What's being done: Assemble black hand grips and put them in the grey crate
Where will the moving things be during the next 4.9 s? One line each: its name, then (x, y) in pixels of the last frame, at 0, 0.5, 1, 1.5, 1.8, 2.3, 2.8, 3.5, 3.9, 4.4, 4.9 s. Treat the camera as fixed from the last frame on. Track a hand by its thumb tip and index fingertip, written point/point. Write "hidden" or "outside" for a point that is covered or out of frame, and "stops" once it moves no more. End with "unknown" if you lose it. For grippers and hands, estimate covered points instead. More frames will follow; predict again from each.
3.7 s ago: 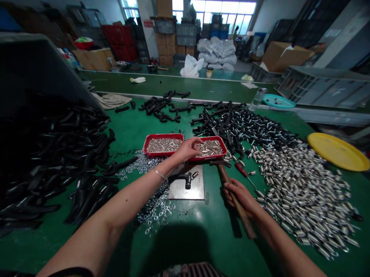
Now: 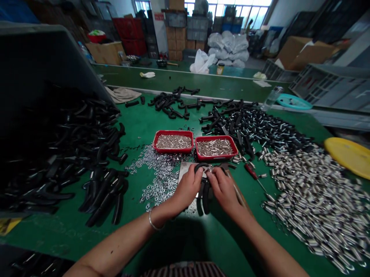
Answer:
claw hammer with wooden handle: (240, 196) (240, 196) (240, 196) (240, 196) (240, 196) (240, 196) (240, 196) (230, 189) (228, 193) (240, 206) (240, 206)
red-handled screwdriver: (255, 176) (255, 176) (255, 176) (255, 176) (255, 176) (255, 176) (255, 176) (255, 176) (255, 176) (254, 175) (253, 166)
black grip arm with adjuster: (206, 193) (199, 195) (197, 190) (197, 190) (197, 190) (197, 190) (197, 190) (201, 187) (198, 189) (194, 189) (193, 185)
black curved grip handle: (197, 175) (196, 189) (185, 182) (185, 182) (185, 182) (197, 173) (194, 173) (196, 174) (193, 178) (207, 187) (205, 185)
silver coil spring: (208, 170) hidden hidden hidden hidden hidden hidden hidden hidden (196, 174) (197, 170)
left hand: (201, 169)/(203, 168) (206, 210)/(195, 186) (202, 150)/(200, 151) (206, 146)/(206, 147) (198, 162)/(199, 163) (193, 176)/(194, 177) (191, 176)/(192, 178) (201, 195)/(198, 182) (197, 191)/(188, 170) (187, 176)/(185, 168) (196, 185)/(194, 175)
right hand: (209, 174)/(208, 178) (198, 191)/(196, 193) (213, 150)/(215, 151) (212, 142)/(212, 144) (215, 157)/(214, 158) (205, 169)/(205, 172) unknown

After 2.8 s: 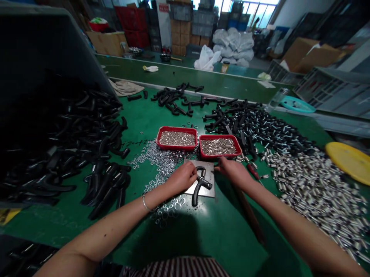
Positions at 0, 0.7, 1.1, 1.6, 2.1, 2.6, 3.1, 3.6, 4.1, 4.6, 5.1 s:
claw hammer with wooden handle: (242, 200) (234, 188) (233, 192) (242, 204) stops
red-handled screwdriver: (256, 175) (256, 175) (256, 175) (257, 175) (258, 166) (216, 165) (213, 169) (221, 159) (245, 170) (261, 178) (261, 178)
black grip arm with adjuster: (199, 187) (204, 185) (202, 186) (197, 186) (196, 182) stops
black curved grip handle: (198, 170) (200, 172) (197, 175) (211, 185) (208, 183) stops
left hand: (195, 173)/(196, 176) (204, 192)/(202, 180) (201, 189)/(193, 167) (191, 173)/(189, 165) (200, 182)/(198, 172) (199, 182)/(196, 172) (200, 182)/(196, 172) (200, 183)/(197, 173) (179, 147)/(180, 146) (169, 136)/(170, 135) (198, 172)/(199, 174)

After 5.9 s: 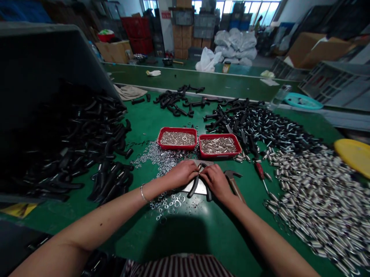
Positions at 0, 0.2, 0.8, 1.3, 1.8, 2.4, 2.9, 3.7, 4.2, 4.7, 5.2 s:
claw hammer with wooden handle: (240, 200) (240, 200) (240, 200) (250, 209) (227, 194) (235, 201) (238, 190) (230, 189) (229, 194) (226, 200) (226, 200)
bunch of black hand grips: (112, 182) (112, 182) (112, 182) (112, 182) (112, 182) (112, 182) (112, 182) (112, 182) (112, 182) (112, 182) (71, 191)
left hand: (198, 170)/(198, 170) (184, 149)/(186, 150) (169, 136)/(170, 137) (171, 133)/(173, 132) (187, 159)/(189, 158) (202, 161)/(203, 162) (203, 166)/(203, 163) (194, 177)/(192, 179) (200, 186)/(192, 182) (89, 185)/(91, 184) (84, 186)/(83, 183)
right hand: (202, 174)/(202, 175) (201, 173)/(202, 175) (201, 175)/(200, 175) (240, 201)/(243, 205) (218, 188)/(220, 198) (230, 189)/(227, 197) (233, 183)/(229, 185) (222, 185)/(224, 189) unknown

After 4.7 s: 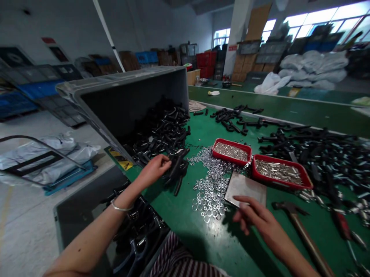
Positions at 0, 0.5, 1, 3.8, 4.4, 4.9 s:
bunch of black hand grips: (175, 169) (171, 165) (173, 176) (133, 230) (126, 234) (125, 244)
left hand: (174, 164)/(172, 164) (165, 164)/(162, 162) unknown
right hand: (244, 202)/(236, 197) (161, 179)/(166, 165) (182, 180)/(185, 176) (138, 240)/(140, 215) (146, 227)/(141, 215) (146, 222)/(142, 215)

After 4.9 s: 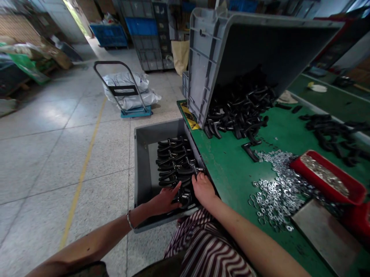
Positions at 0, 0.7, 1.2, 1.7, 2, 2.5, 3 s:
bunch of black hand grips: (180, 187) (187, 189) (197, 201) hidden hidden hidden hidden
left hand: (181, 205)/(180, 182) (174, 204)/(180, 185) (261, 184)/(266, 183) (270, 186)/(269, 186) (279, 184)/(273, 182) (367, 248)/(344, 233) outside
right hand: (197, 182)/(194, 174) (202, 203)/(197, 193) (257, 261)/(244, 249) outside/(326, 272) outside outside outside

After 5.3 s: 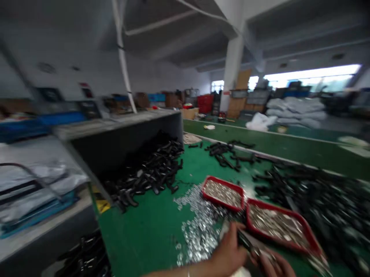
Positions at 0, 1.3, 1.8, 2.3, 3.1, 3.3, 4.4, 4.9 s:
second black grip arm: hidden (218, 238) (231, 248) (248, 260) (241, 252) (248, 261) (244, 253) (246, 247)
second silver coil spring: hidden (216, 217) hidden hidden (236, 223) (244, 229) stops

